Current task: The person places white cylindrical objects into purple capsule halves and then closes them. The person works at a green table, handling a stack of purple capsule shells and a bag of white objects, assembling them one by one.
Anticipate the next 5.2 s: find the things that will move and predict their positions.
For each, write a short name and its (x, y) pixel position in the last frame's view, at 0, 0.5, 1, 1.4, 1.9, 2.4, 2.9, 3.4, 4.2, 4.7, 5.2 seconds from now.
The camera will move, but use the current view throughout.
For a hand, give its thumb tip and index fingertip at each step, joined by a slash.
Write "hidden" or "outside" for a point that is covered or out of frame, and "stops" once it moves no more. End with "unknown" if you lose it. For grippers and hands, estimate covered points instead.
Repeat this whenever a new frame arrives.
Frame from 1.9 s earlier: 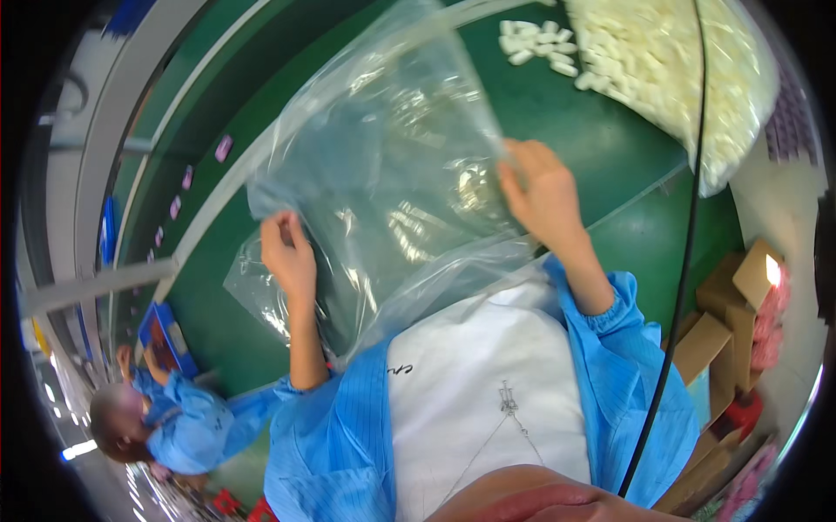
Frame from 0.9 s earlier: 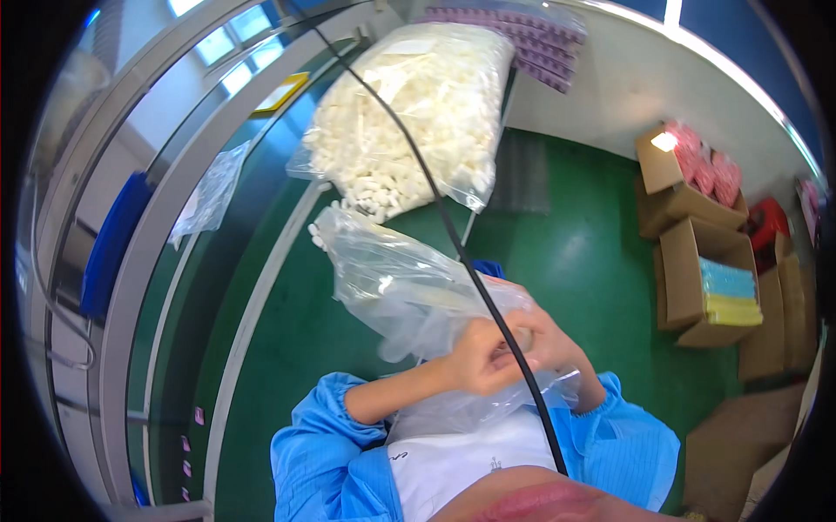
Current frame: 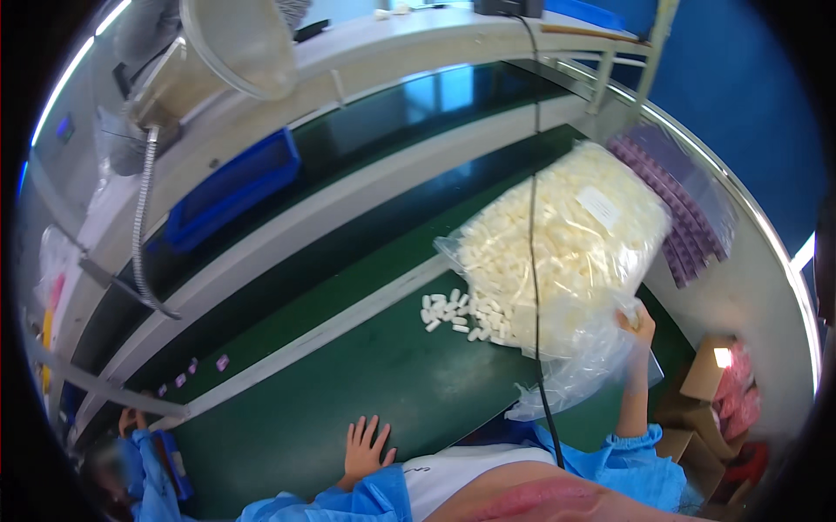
empty clear plastic bag: (581, 352) (542, 383) (584, 312) (719, 223) (699, 145) (709, 257) (740, 320) (709, 314) hidden hidden hidden
plastic-wrapped sheet of purple shells: (679, 196) (679, 196) (679, 196) (679, 196) (679, 196) (679, 196) (679, 196) (679, 196) (677, 200) (668, 223) (627, 228)
left hand: (394, 451)/(387, 427) (407, 497)/(397, 494) (505, 438)/(499, 434) (475, 370)/(467, 375) (483, 318)/(479, 323) (541, 182)/(536, 189) (579, 195)/(571, 204) (573, 198)/(565, 205) (626, 228)/(622, 236) (624, 190)/(611, 196) (589, 236)/(568, 234)
right hand: (615, 311)/(616, 304) (584, 354)/(589, 304) (639, 269)/(639, 230) (727, 188)/(728, 171) (714, 123)/(721, 137) (732, 239)/(738, 246) (742, 294)/(746, 307) (737, 280)/(736, 293) (707, 249)/(698, 256) (722, 301)/(709, 308) (709, 285)/(696, 291)

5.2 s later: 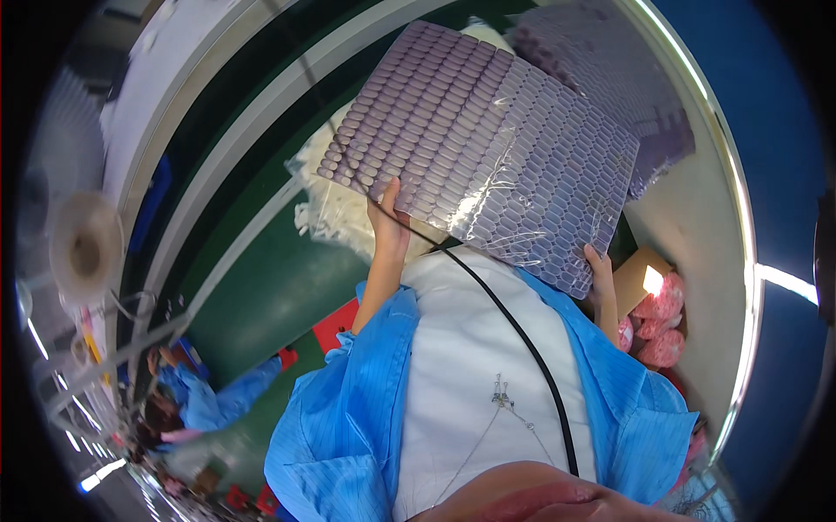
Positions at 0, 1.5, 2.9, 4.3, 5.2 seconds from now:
plastic-wrapped sheet of purple shells: (483, 150) (266, 342) (269, 286) stops
small dark cutter: hidden hidden (170, 2) outside (272, 241)
left hand: (396, 182)/(385, 169) (287, 428)/(282, 416) (247, 313)/(247, 325) (293, 362)/(297, 363) (286, 296)/(282, 292)
right hand: (587, 247)/(580, 238) (329, 294)/(335, 270) (280, 169)/(286, 172) outside (278, 240)/(282, 239)

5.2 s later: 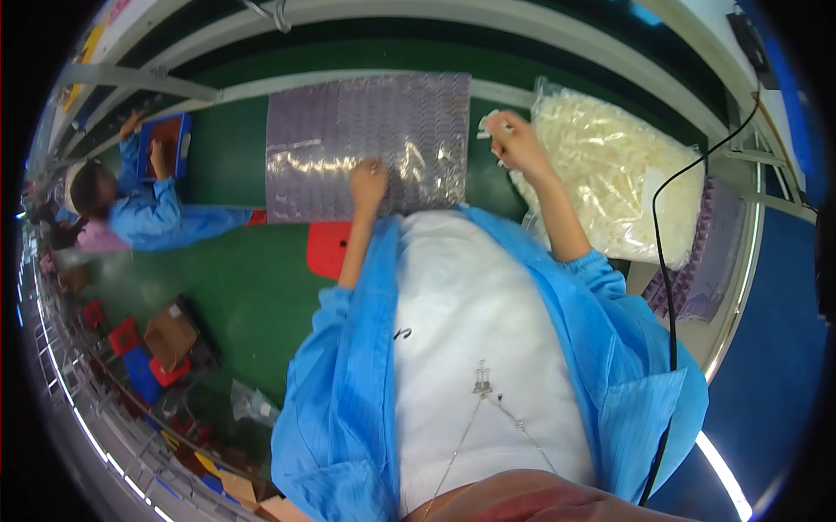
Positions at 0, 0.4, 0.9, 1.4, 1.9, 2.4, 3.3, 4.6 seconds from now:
small dark cutter: (502, 127) (471, 167) (463, 182) (463, 179) (463, 177) (468, 183) (460, 170) (450, 160)
left hand: (382, 167)/(376, 160) (435, 155)/(434, 130) (443, 180)/(439, 148) (442, 183)/(436, 143) (445, 187)/(449, 159) (451, 185)/(454, 175) (447, 195)/(446, 187) (449, 200)/(447, 187)
right hand: (496, 129)/(494, 130) (469, 171)/(475, 175) (464, 184)/(470, 189) (448, 185)/(452, 183) (463, 182)/(470, 187) (469, 184)/(473, 192) (447, 174)/(463, 173) (457, 168)/(466, 163)

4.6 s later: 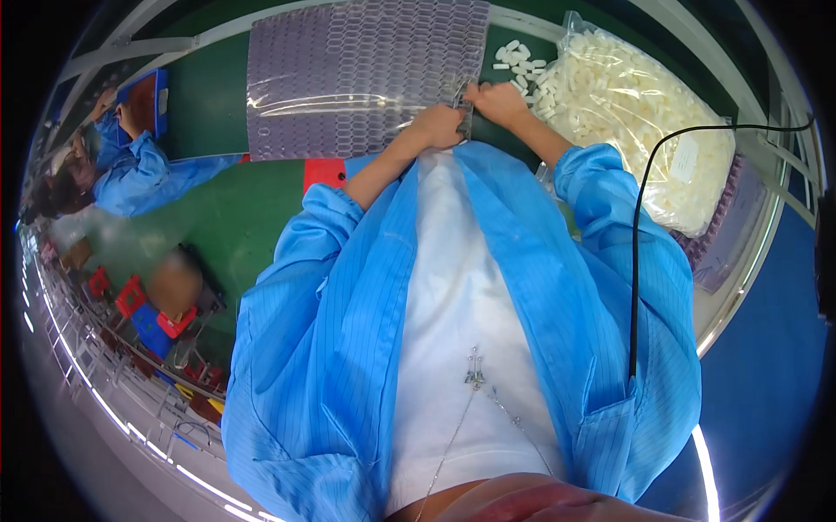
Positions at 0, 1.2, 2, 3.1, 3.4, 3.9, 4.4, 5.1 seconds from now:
small dark cutter: (461, 91) hidden (444, 67) (476, 32) (484, 24) (493, 27) (482, 13) (484, 7)
left hand: (459, 136)/(456, 121) (442, 106)/(415, 63) (442, 98)/(434, 67) (458, 15)/(457, 2) (470, 24)/(474, 12) (469, 22)/(482, 11) (467, 26)/(466, 21) (450, 48)/(459, 34)
right hand: (468, 100)/(479, 96) (451, 98)/(453, 78) (445, 76)/(452, 66) (468, 20)/(477, 26) (486, 29)/(490, 31) (491, 29)/(499, 38) (472, 15)/(484, 19) (471, 11)/(483, 15)

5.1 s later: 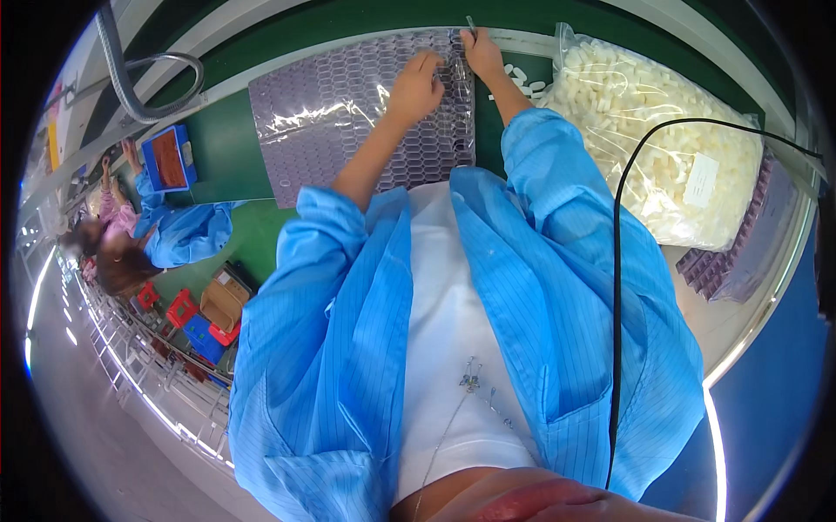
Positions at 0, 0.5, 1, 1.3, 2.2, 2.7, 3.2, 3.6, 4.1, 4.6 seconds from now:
small dark cutter: (472, 26) (475, 46) (477, 45) (473, 42) (470, 51) (462, 40) (452, 68) (445, 73) (454, 65) hidden
left hand: (439, 85)/(445, 69) (447, 63)/(459, 45) (464, 62)/(465, 47) (457, 57)/(463, 48) (453, 67)/(452, 67) (440, 75)/(443, 68) (434, 59)/(433, 57) (437, 67)/(439, 59) (441, 63)/(442, 58) (444, 62)/(447, 55)
right hand: (459, 34)/(474, 33) (463, 46)/(481, 43) (468, 45)/(478, 45) (469, 45)/(478, 44) (457, 51)/(473, 49) (455, 46)/(465, 49) (453, 72)/(464, 79) (447, 89)/(450, 87) (457, 76)/(460, 76) (454, 73)/(456, 74)

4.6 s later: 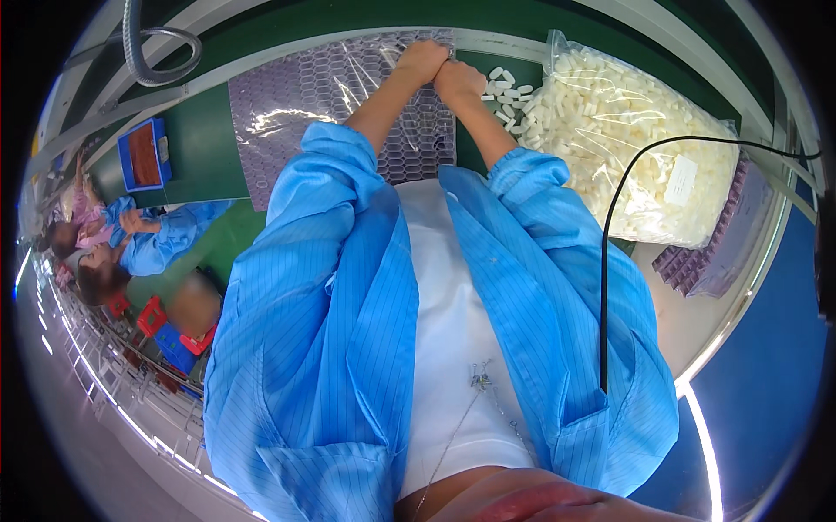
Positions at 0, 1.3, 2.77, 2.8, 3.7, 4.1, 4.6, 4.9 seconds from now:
small dark cutter: hidden (444, 68) (450, 58) (448, 58) (444, 86) (444, 83) (445, 79) (454, 76)
left hand: (435, 62)/(438, 55) (429, 56)/(428, 53) (437, 67)/(437, 62) (437, 67)/(435, 63) (435, 69)/(435, 71) (431, 67)/(433, 68) (437, 72)/(427, 71) (437, 81)/(428, 81)
right hand: (445, 72)/(446, 74) (448, 73)/(454, 79) (458, 75)/(459, 74) (457, 76)/(458, 75) (451, 98)/(452, 93) (432, 86)/(437, 87) (442, 84)/(447, 91) (451, 87)/(457, 84)

